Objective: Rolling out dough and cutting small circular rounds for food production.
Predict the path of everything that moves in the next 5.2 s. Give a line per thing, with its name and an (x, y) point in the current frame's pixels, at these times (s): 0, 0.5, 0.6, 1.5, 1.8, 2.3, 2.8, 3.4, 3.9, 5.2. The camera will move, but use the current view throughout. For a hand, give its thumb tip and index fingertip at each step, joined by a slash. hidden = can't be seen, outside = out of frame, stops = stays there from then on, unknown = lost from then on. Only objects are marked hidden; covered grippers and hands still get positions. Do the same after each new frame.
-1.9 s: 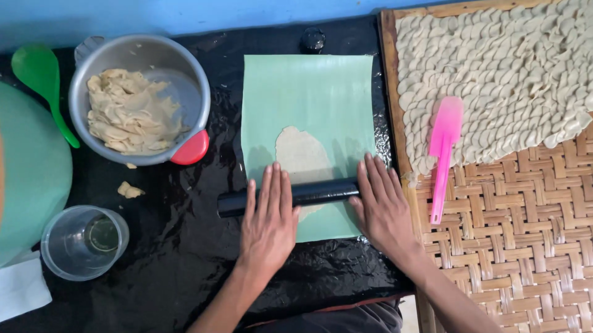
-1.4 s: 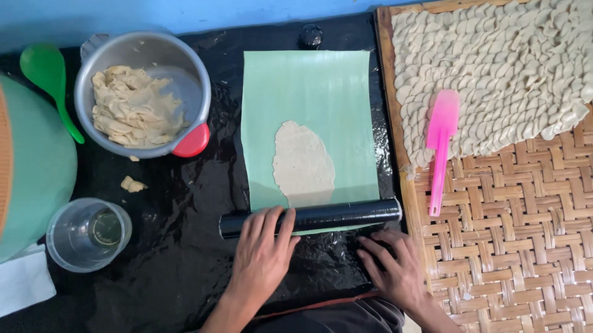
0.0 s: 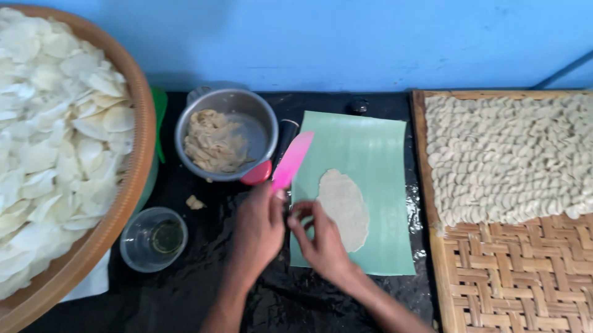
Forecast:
pink spatula: (281, 180) (180, 177) (180, 171) (209, 166) (218, 165) (305, 237) (328, 257) (334, 227) (337, 242) (327, 236)
small lump of dough: hidden hidden hidden (249, 146) (251, 133) (335, 202) (366, 229) (367, 236) (364, 228) (365, 243)
left hand: (278, 195)/(278, 191) (201, 163)/(202, 168) (205, 156)/(205, 163) (229, 153)/(222, 162) (225, 148)/(222, 161) (310, 233)/(306, 231) (329, 276)/(345, 234) (348, 234)/(358, 219) (333, 253)/(365, 226) (326, 247)/(349, 221)
right hand: (292, 222)/(297, 207) (259, 144)/(272, 133) (259, 145)/(271, 134) (257, 149)/(271, 130) (265, 152)/(277, 136) (389, 288)/(382, 260) (394, 270)/(386, 251) (391, 271)/(384, 250) (391, 271)/(385, 251) (392, 270)/(393, 257)

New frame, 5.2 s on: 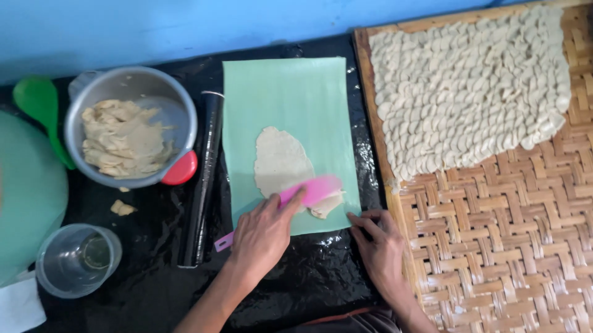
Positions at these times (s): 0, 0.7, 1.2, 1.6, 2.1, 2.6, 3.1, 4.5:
black rolling pin: (201, 179) (201, 179) (201, 179) (201, 179) (201, 179) (201, 179) (214, 190) (297, 233)
pink spatula: (281, 205) (273, 221) (291, 225) (283, 222) (282, 217) (118, 170) (128, 158) (128, 158)
left hand: (280, 217)/(301, 186) (269, 238)/(298, 209) (284, 240)/(312, 211) (279, 232)/(312, 213) (278, 231)/(311, 202) (172, 166)/(157, 156) (226, 216)/(197, 191) (293, 250)/(287, 218)
right hand: (353, 228)/(352, 215) (353, 229)/(355, 220) (354, 228)/(355, 220) (354, 229)/(355, 220) (355, 230)/(356, 218) (357, 231)/(357, 220) (353, 221)/(362, 198) (337, 235)/(358, 195)

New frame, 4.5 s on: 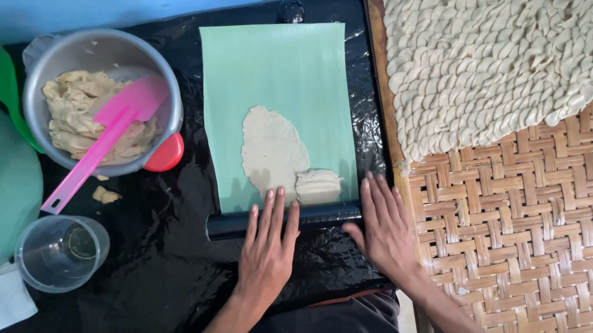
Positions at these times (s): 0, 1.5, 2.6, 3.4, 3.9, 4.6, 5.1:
black rolling pin: (301, 217) (301, 199) (305, 153) (299, 195) (298, 188) (302, 152) (295, 189)
flattened dough piece: (274, 155) (274, 156) (296, 179) (281, 172) (289, 173) (298, 188) (285, 170)
small lump of dough: (319, 187) (318, 175) (324, 189) (318, 213) (317, 209) stops
left hand: (297, 235)/(292, 202) (305, 221)/(296, 195) (306, 114)/(284, 88) (298, 213)/(294, 186) (307, 190)/(283, 150) (312, 148)/(300, 120) (300, 205)/(293, 175)
right hand: (344, 221)/(369, 179) (353, 186)/(365, 153) (325, 89)/(345, 46) (346, 192)/(358, 167) (339, 180)/(350, 145) (356, 77)/(373, 56) (342, 180)/(351, 159)

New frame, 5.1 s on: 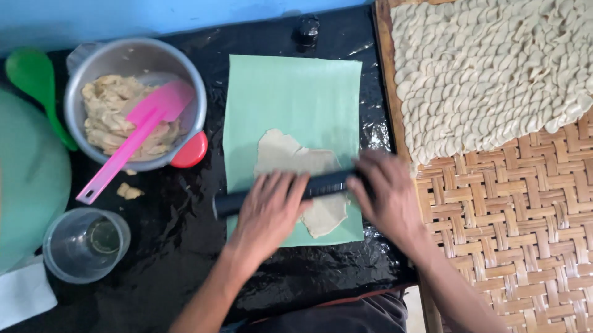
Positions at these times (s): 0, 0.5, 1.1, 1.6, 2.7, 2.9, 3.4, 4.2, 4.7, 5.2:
black rolling pin: (304, 189) (308, 220) (305, 226) (306, 208) (307, 168) (309, 154) (309, 181) (308, 124) (313, 137) (318, 230)
flattened dough piece: (295, 171) (298, 176) (296, 175) (297, 180) (306, 188) (308, 184) (300, 181) (305, 179) stops
small lump of dough: (323, 205) (325, 188) (323, 186) (323, 185) (326, 202) (327, 200) (322, 204) hidden hidden hidden
left hand: (309, 205)/(302, 176) (317, 231)/(302, 192) (306, 242)/(301, 205) (304, 217)/(293, 182) (306, 147)/(288, 108) (309, 122)/(289, 81) (285, 197)/(284, 170) (302, 105)/(291, 83) (308, 154)/(298, 124) (312, 250)/(303, 220)
right hand: (350, 180)/(358, 161) (347, 222)/(358, 189) (344, 237)/(358, 199) (353, 211)/(359, 181) (339, 152)/(350, 119) (340, 124)/(349, 93) (339, 192)/(346, 164) (334, 76)/(345, 47) (352, 94)/(353, 75) (348, 233)/(352, 201)

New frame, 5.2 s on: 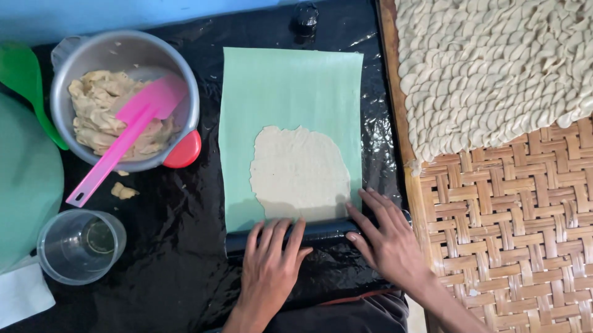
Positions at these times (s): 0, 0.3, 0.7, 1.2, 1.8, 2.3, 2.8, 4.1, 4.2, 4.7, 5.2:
black rolling pin: (317, 233) (317, 217) (315, 218) (320, 239) (316, 191) (315, 214) (315, 169) (312, 190) (309, 190) (305, 152) (301, 175)
left hand: (311, 253)/(301, 223) (319, 215)/(292, 173) (314, 217)/(289, 176) (293, 255)/(301, 232) (306, 170)/(285, 135) (296, 231)/(284, 205) (300, 139)/(276, 99) (297, 194)/(273, 157) (290, 209)/(276, 179) (294, 125)/(273, 92) (278, 189)/(265, 157)
right hand: (347, 235)/(351, 203) (346, 200)/(351, 163) (344, 206)/(357, 166) (361, 251)/(362, 218) (346, 171)/(353, 137) (349, 225)/(361, 190) (346, 135)/(357, 102) (335, 195)/(352, 154) (343, 204)/(354, 171) (337, 123)/(345, 93) (342, 189)/(345, 159)

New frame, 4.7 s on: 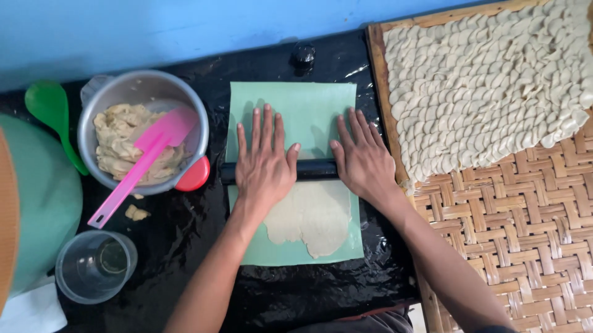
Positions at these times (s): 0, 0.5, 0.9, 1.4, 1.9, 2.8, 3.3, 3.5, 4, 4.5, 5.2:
black rolling pin: (306, 170) (302, 192) (306, 159) (306, 185) (304, 142) (264, 126) (222, 181) (227, 184) (216, 187) stops
pink spatula: (146, 161) (146, 161) (146, 161) (146, 161) (146, 161) (146, 161) (146, 161) (146, 161) (142, 158) (120, 171) (108, 141)
light green plastic sheet: (294, 172) (294, 172) (294, 172) (294, 172) (294, 172) (290, 171) (329, 156) (333, 156) (329, 160) stops
flattened dough piece: (306, 201) (299, 204) (306, 198) (304, 202) (303, 196) (301, 193) (334, 179) (339, 178) (337, 174) stops
left hand: (295, 145)/(275, 115) (280, 205)/(267, 175) (291, 133)/(272, 101) (279, 201)/(275, 172) (294, 114)/(271, 80) (260, 157)/(238, 142) (230, 205)/(204, 194) (230, 209)/(205, 195) (139, 166)/(128, 157) (108, 191)/(116, 192) (137, 129)/(140, 130)
right hand: (335, 142)/(342, 115) (341, 205)/(343, 176) (334, 139)/(344, 108) (340, 197)/(347, 168) (338, 113)/(347, 82) (354, 94)/(370, 81) (393, 92)/(402, 86) (406, 93)/(411, 81) (246, 144)/(245, 130) (199, 133)/(212, 119) (197, 143)/(210, 115)

